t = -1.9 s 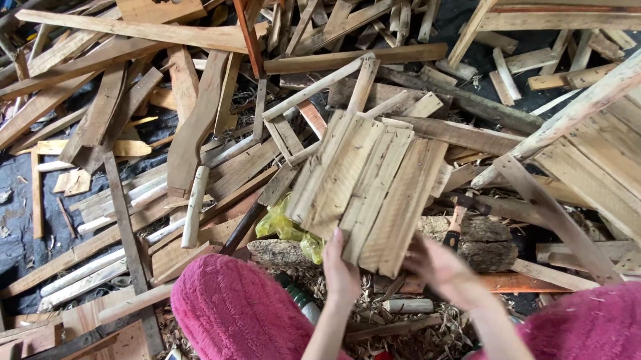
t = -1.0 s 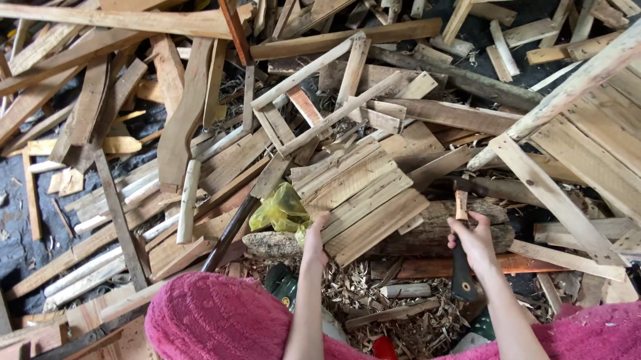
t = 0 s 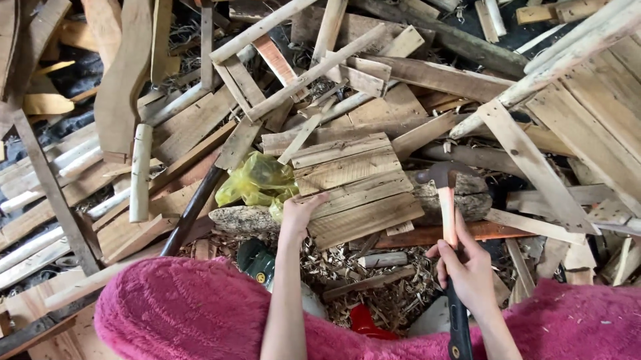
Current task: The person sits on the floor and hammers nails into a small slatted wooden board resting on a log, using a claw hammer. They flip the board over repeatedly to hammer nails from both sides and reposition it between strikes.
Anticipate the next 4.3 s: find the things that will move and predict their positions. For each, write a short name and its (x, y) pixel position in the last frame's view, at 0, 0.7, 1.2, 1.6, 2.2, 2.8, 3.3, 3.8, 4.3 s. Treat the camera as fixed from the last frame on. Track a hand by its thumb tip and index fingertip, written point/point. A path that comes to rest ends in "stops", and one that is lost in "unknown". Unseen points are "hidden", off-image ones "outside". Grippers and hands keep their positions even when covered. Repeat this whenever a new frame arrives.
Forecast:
small slatted wooden board: (356, 190) (354, 183) (356, 182) (355, 182) (354, 177) (358, 175) (358, 178) (362, 182) (364, 182)
claw hammer with black grip: (452, 262) (469, 243) (457, 236) (462, 240) (470, 234) (468, 235) (469, 230) (454, 235) (458, 241)
left hand: (326, 194)/(308, 196) (324, 191)/(300, 185) (328, 186)/(295, 178) (326, 182)/(294, 175) (326, 179)/(297, 171) (329, 175)/(297, 170) (330, 177)/(297, 167) stops
right hand: (440, 247)/(456, 206) (437, 235)/(447, 202) (429, 237)/(433, 214) (431, 242)/(426, 228) (449, 238)/(461, 217) (445, 236)/(450, 225) (435, 223)/(440, 207) (428, 223)/(431, 206) (434, 223)/(436, 206)

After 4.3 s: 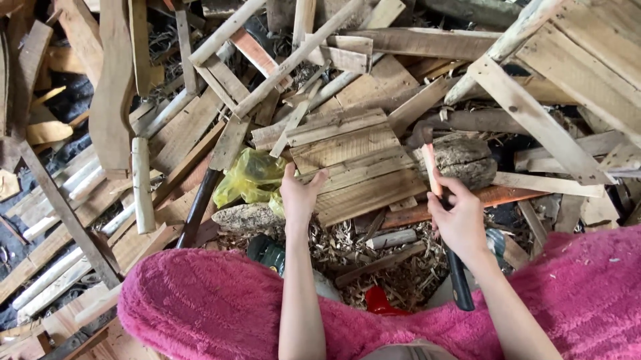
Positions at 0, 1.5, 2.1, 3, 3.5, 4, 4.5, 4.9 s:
small slatted wooden board: (357, 167) (387, 188) (412, 220) (419, 230) (423, 225) (424, 237) (450, 297) (439, 276)
claw hammer with black grip: (443, 210) hidden (429, 164) stops
left hand: (325, 169)/(291, 164) (329, 199)/(315, 173) (351, 215)/(341, 191) (353, 220)/(353, 198) (354, 218)/(354, 192) (346, 234)/(351, 213) (343, 351)/(394, 286) (387, 330)/(407, 295)
right hand: (430, 197)/(431, 180) (551, 191)/(486, 164) (527, 191)/(527, 192) (499, 207)/(517, 189) (504, 201)/(516, 186) (522, 251)/(526, 233) (573, 300)/(538, 293) (528, 301)/(502, 297)

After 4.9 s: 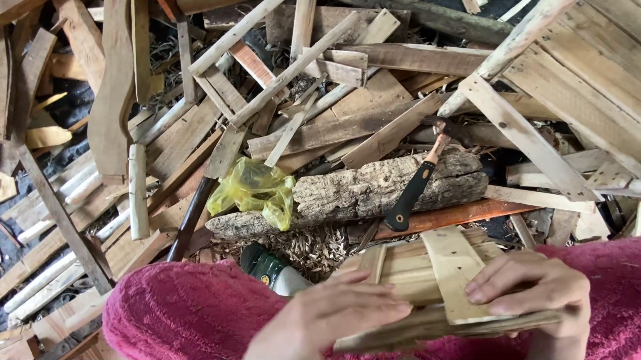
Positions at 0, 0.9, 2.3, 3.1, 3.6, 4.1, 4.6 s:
small slatted wooden board: (436, 290) (418, 266) (398, 245) (380, 265) (334, 208) stops
left hand: (382, 347)/(403, 310) (404, 275)/(408, 251) (380, 248)/(399, 236) (381, 257)/(379, 245) (340, 213)/(336, 193) (363, 202)/(338, 168) (360, 193)/(359, 170)
right hand: (524, 319)/(499, 313) (438, 283)/(436, 256) (415, 257)/(423, 241) (403, 272)/(395, 258) (389, 183)/(391, 181) (367, 171)/(382, 179) (380, 172)/(404, 171)

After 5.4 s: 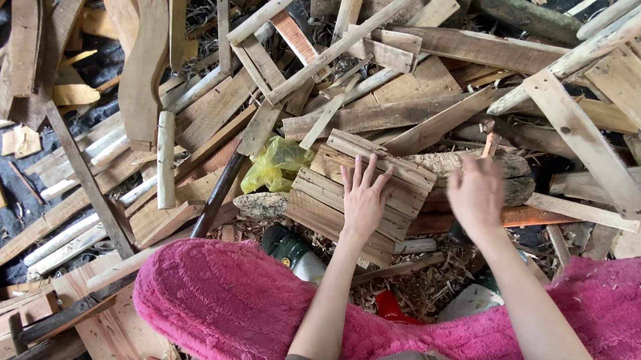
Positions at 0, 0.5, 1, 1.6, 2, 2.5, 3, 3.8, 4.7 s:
claw hammer with black grip: (479, 180) (491, 177) (468, 224) (441, 218) (444, 221) (456, 225) (456, 229) (437, 212) (433, 213)
left hand: (396, 191)/(393, 168) (394, 181)/(396, 159) (394, 178)/(395, 160) (394, 171)/(392, 161) (391, 170)/(391, 161) (390, 170)/(392, 163) (389, 168)/(390, 152) (388, 168)/(390, 151) (385, 165)/(388, 151)
right hand: (454, 169)/(459, 155) (480, 183)/(497, 165) (463, 224)/(454, 197) (451, 233)/(452, 186) (453, 228)/(452, 186) (465, 236)/(466, 191) (455, 238)/(448, 224) (457, 230)/(450, 187) (458, 230)/(446, 192)

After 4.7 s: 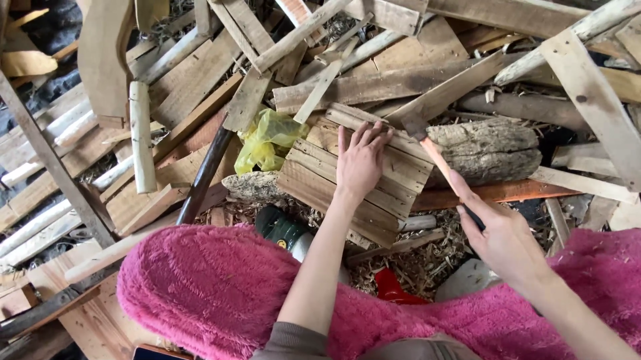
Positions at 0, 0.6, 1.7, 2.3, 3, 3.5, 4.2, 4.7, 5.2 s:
small slatted wooden board: (356, 175) (360, 171) (367, 176) (426, 194) (483, 211) (490, 195) (483, 187) (478, 195) (471, 172)
claw hammer with black grip: (466, 203) (506, 143) hidden hidden hidden hidden hidden hidden hidden
left hand: (386, 146)/(389, 131) (378, 154)/(386, 128) (323, 130)/(324, 129) (339, 138)/(344, 138) (394, 148)/(392, 125) (347, 135)/(381, 118) (374, 145)/(385, 128) (378, 135)/(377, 120) (318, 121)/(382, 108)
right hand: (464, 215)/(453, 176) (475, 161)/(477, 129) (461, 153)/(448, 155) (593, 157)/(551, 152) outside/(616, 164) outside outside/(627, 149) outside/(631, 137) (618, 164)/(589, 147)

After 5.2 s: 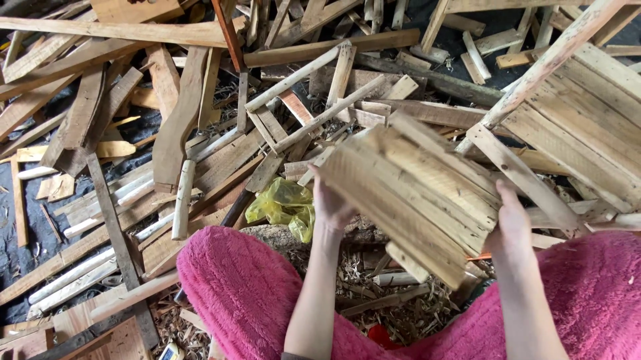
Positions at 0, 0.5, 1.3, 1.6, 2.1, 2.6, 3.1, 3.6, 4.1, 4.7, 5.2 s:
small slatted wooden board: (416, 197) (423, 149) (381, 161) (395, 164) (382, 175) (382, 182) (379, 197) (385, 197) (389, 200) (390, 200) (371, 204)
claw hammer with black grip: (464, 203) (464, 203) (464, 203) (464, 203) (464, 203) (464, 203) (464, 203) (464, 203) (464, 203) (466, 203) (443, 205)
left hand: (310, 164)/(353, 157) (442, 223)/(434, 196) (356, 197)/(356, 190) (356, 205)/(354, 197) (364, 211)/(354, 206) (375, 225)/(360, 209) (365, 232)/(352, 219) (367, 226)/(359, 222) (369, 228)/(357, 225) (366, 223)/(364, 225) (350, 227)/(345, 230)
right hand: (504, 184)/(494, 180) (499, 183)/(489, 178) (462, 171)/(435, 169) (458, 176)/(460, 174) (436, 184)/(439, 183) (432, 191)/(432, 192) (419, 206)/(419, 215) (419, 207)/(425, 220) (463, 221)/(480, 195) (488, 220)/(488, 199) (449, 221)/(453, 219)

